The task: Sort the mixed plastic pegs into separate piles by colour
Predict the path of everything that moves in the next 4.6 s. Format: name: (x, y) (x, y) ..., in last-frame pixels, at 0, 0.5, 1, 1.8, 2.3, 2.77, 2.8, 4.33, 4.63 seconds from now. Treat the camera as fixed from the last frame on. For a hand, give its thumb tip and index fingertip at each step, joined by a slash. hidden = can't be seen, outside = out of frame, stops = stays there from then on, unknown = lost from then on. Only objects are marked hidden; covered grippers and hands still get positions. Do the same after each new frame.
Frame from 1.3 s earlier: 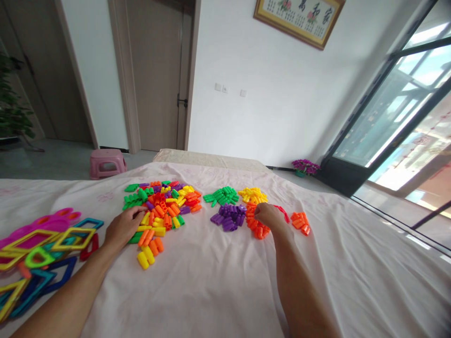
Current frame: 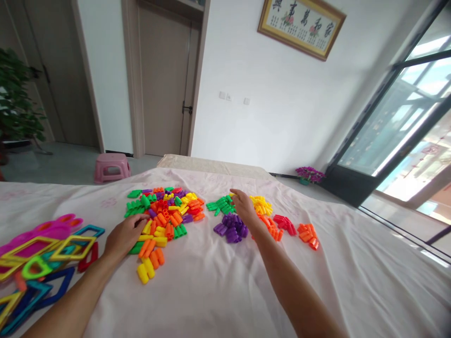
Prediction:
yellow peg: (232, 194) (246, 188) (245, 193) hidden hidden hidden hidden hidden hidden
right hand: (230, 198)/(225, 191) (246, 190)/(245, 190) (246, 195)/(244, 191) (237, 190)/(232, 187) (189, 211)/(182, 206) (188, 212)/(185, 208) (188, 212)/(185, 208) unknown

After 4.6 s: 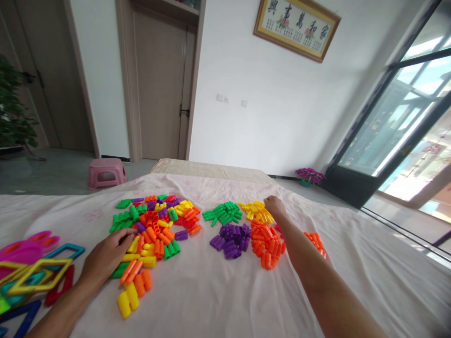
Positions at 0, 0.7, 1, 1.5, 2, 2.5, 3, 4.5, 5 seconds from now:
yellow peg: hidden hidden (162, 220) (208, 202) (264, 205) hidden hidden hidden hidden
orange peg block: hidden hidden hidden hidden hidden hidden (175, 223) (316, 241) (321, 252)

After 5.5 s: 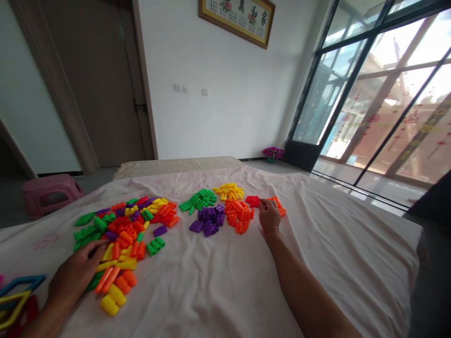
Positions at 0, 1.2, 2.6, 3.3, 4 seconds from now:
green peg block: (155, 246) (161, 247) (193, 196) hidden hidden
right hand: (264, 204)/(261, 201) (165, 252)/(157, 244) (197, 193)/(191, 193) (186, 207)/(176, 202) (197, 196)/(191, 194)

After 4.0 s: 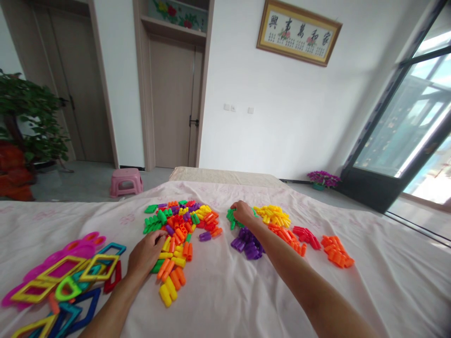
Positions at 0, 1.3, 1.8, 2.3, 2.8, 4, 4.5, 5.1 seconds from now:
purple peg block: (204, 237) (222, 241) (244, 238) hidden hidden hidden hidden hidden
orange peg block: (187, 251) (187, 251) (187, 251) (187, 251) (187, 251) hidden (264, 243) (291, 247)
right hand: (238, 213)/(231, 209) (218, 246)/(220, 242) (246, 233)/(248, 234) (202, 274)/(195, 255) (204, 269)/(195, 263) (220, 258)/(218, 252) (269, 240)/(267, 239) (299, 245)/(295, 243)

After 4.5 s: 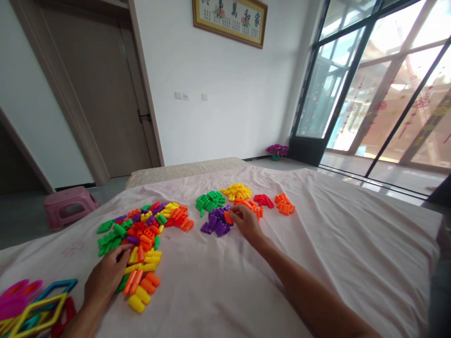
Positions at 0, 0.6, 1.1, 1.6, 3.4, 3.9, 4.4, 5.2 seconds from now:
orange peg block: (228, 218) (252, 213) hidden hidden hidden hidden hidden hidden
pile of mixed pegs: (140, 233) (140, 233) (140, 233) (145, 231) hidden (149, 258) (148, 260) (146, 263)
left hand: (129, 249)/(131, 249) (129, 249)/(131, 250) (127, 248)/(130, 246) (153, 250)/(148, 240) unknown
right hand: (230, 214)/(230, 214) (256, 209)/(254, 209) (246, 209)/(244, 210) (217, 240)/(212, 244) (213, 246)/(210, 252) (214, 245)/(210, 251) (213, 244)/(209, 247) (198, 251)/(195, 247)

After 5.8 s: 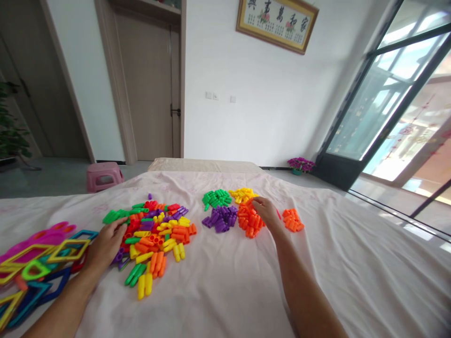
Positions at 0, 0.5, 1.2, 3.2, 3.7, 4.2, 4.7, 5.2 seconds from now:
orange peg block: hidden hidden (190, 230) (254, 205) (256, 209) hidden hidden hidden
right hand: (253, 204)/(249, 205) (256, 208)/(250, 203) (217, 220)/(210, 217) (258, 205)/(256, 198) (264, 211)/(255, 201) (260, 205)/(252, 199) (199, 236)/(188, 228) (198, 241)/(195, 231)

